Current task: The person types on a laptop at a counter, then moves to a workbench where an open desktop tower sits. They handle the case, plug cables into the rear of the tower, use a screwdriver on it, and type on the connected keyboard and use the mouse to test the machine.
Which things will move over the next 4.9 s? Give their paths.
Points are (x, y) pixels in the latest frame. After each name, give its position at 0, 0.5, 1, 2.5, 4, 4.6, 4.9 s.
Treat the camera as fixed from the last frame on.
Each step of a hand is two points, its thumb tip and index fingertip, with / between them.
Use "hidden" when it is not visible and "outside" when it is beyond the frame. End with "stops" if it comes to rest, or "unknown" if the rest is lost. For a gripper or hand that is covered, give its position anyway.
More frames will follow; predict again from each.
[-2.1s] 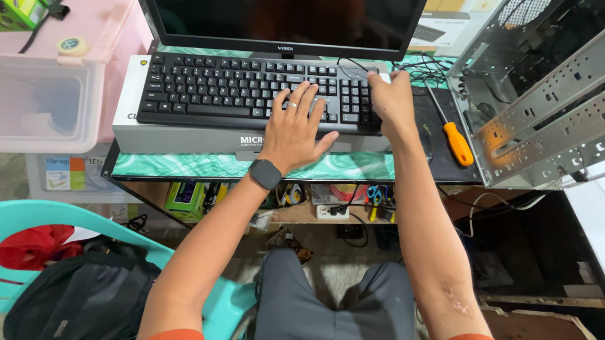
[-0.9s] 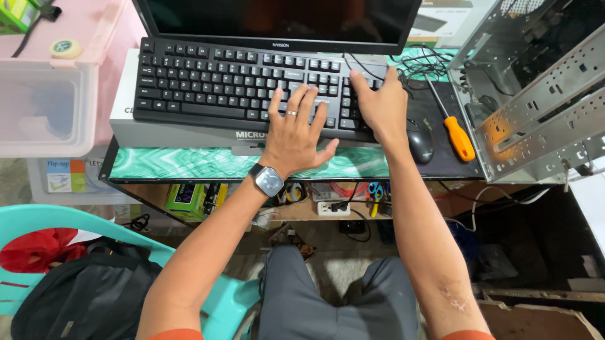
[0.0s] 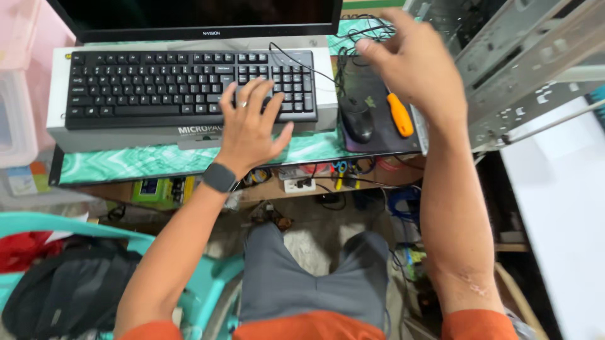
thin black USB cable: (357, 38) (357, 38) (357, 38) (357, 44) outside (439, 78) (433, 79)
left hand: (289, 125)/(279, 97) (354, 141)/(355, 138) (388, 94)/(400, 88) (337, 85)/(349, 101) (417, 35)/(408, 16) (453, 41)/(436, 42) (521, 11)/(483, 22)
right hand: (363, 46)/(385, 14) outside outside (407, 73)/(351, 75) (535, 4)/(527, 6) (500, 90)/(493, 99) (479, 100)/(475, 109)

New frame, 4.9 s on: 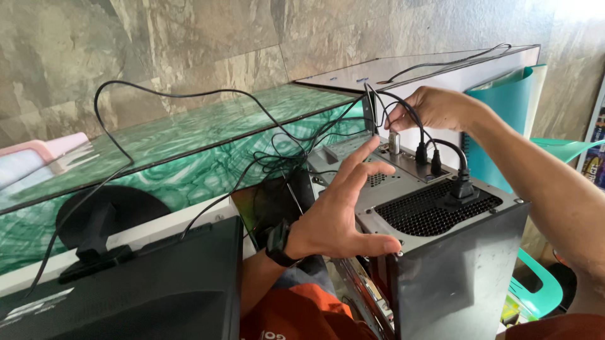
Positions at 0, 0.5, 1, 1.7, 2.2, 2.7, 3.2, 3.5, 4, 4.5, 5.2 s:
thin black USB cable: (354, 104) (357, 96) (361, 93) (377, 104) (377, 101) (378, 99) (379, 98) (379, 99) (380, 99) (380, 100) (384, 108)
left hand: (394, 248)/(386, 172) (392, 228)/(387, 166) (391, 230)/(387, 163) (398, 240)/(398, 183) (419, 283)/(407, 208) (416, 261)/(395, 194) (415, 251)/(389, 190) (415, 250)/(396, 188) (413, 240)/(387, 205) (414, 240)/(383, 204) (419, 257)/(398, 204)
right hand: (392, 130)/(389, 128) (390, 130)/(388, 126) (391, 123)/(387, 120) (452, 140)/(445, 143) (449, 147)/(441, 147) (453, 143)/(443, 138) (455, 149)/(444, 136) (453, 151)/(443, 138) (457, 154)/(447, 142) (462, 154)/(447, 143) (452, 156)/(450, 146)

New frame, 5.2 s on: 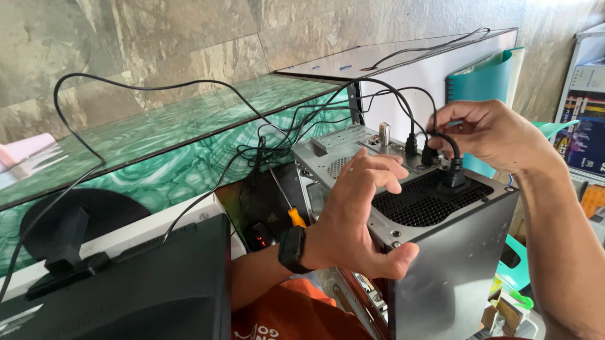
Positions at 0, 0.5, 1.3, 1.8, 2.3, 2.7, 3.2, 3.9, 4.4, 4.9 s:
thin black USB cable: (369, 95) (373, 97) (370, 94) (371, 90) (372, 92) (387, 86) (383, 87) (378, 89) (375, 88) (371, 85)
left hand: (410, 244)/(388, 192) (414, 253)/(393, 193) (410, 239)/(375, 198) (405, 230)/(371, 194) (409, 237)/(375, 201) (412, 265)/(402, 209) (421, 291)/(417, 282) (414, 292)/(405, 290) (410, 284)/(405, 272) (395, 260)/(398, 259)
right hand: (437, 141)/(435, 132) (445, 143)/(435, 141) (437, 137)/(430, 135) (439, 130)/(433, 132) (434, 138)/(430, 140) (446, 145)/(455, 137) (445, 155)/(436, 156) (435, 161)/(428, 162) (431, 165)/(426, 165) (421, 161)/(417, 165)

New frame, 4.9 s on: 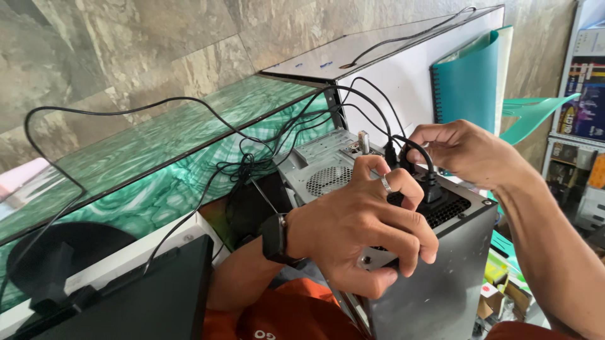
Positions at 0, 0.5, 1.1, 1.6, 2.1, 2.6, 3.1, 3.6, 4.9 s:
thin black USB cable: (354, 81) (350, 79) (294, 93) (231, 146) (241, 151) (248, 166) stops
left hand: (384, 269)/(386, 269) (378, 258)/(382, 259) (414, 183)/(423, 161) (454, 131)/(460, 70) (465, 104)/(465, 43) (439, 127)/(458, 100) (206, 214)/(190, 198) (219, 221)/(201, 209) (204, 231)/(168, 213)
right hand: (412, 156)/(408, 160) (407, 147)/(394, 147) (389, 75)/(380, 76) (374, 19)/(367, 17) (372, 3)/outside (397, 36)/(394, 23) (394, 136)/(401, 115) (281, 235)/(278, 225) (267, 185)/(254, 163)

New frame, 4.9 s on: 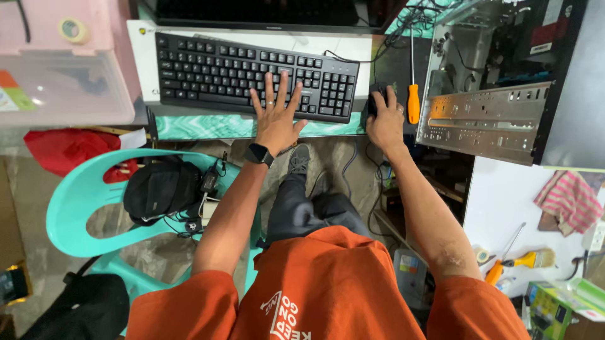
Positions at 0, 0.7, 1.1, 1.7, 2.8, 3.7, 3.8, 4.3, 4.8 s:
left hand: (308, 121)/(302, 77) (303, 157)/(290, 131) (299, 166)/(285, 140) (252, 194)/(226, 176) (83, 271)/(47, 265) outside outside outside outside
right hand: (371, 116)/(373, 86) (354, 149)/(356, 128) (342, 154)/(345, 129) (279, 170)/(267, 145) (93, 212)/(63, 193) outside outside outside outside

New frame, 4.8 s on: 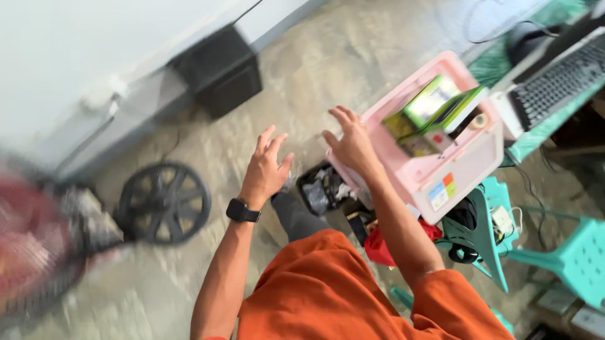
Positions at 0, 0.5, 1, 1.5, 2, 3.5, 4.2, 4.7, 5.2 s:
thin black USB cable: hidden hidden hidden hidden outside outside (539, 9) (531, 17) outside
left hand: (291, 157)/(284, 136) (323, 67)/(327, 49) (371, 6)/outside outside outside outside (532, 38)/(542, 31) (523, 42)/(526, 48) outside
right hand: (326, 135)/(332, 110) (352, 74)/(367, 56) (400, 31)/(419, 19) (446, 3)/(465, 0) outside outside/(533, 13) (507, 13)/(515, 25) (514, 13)/(524, 24) (534, 1)/(546, 9)

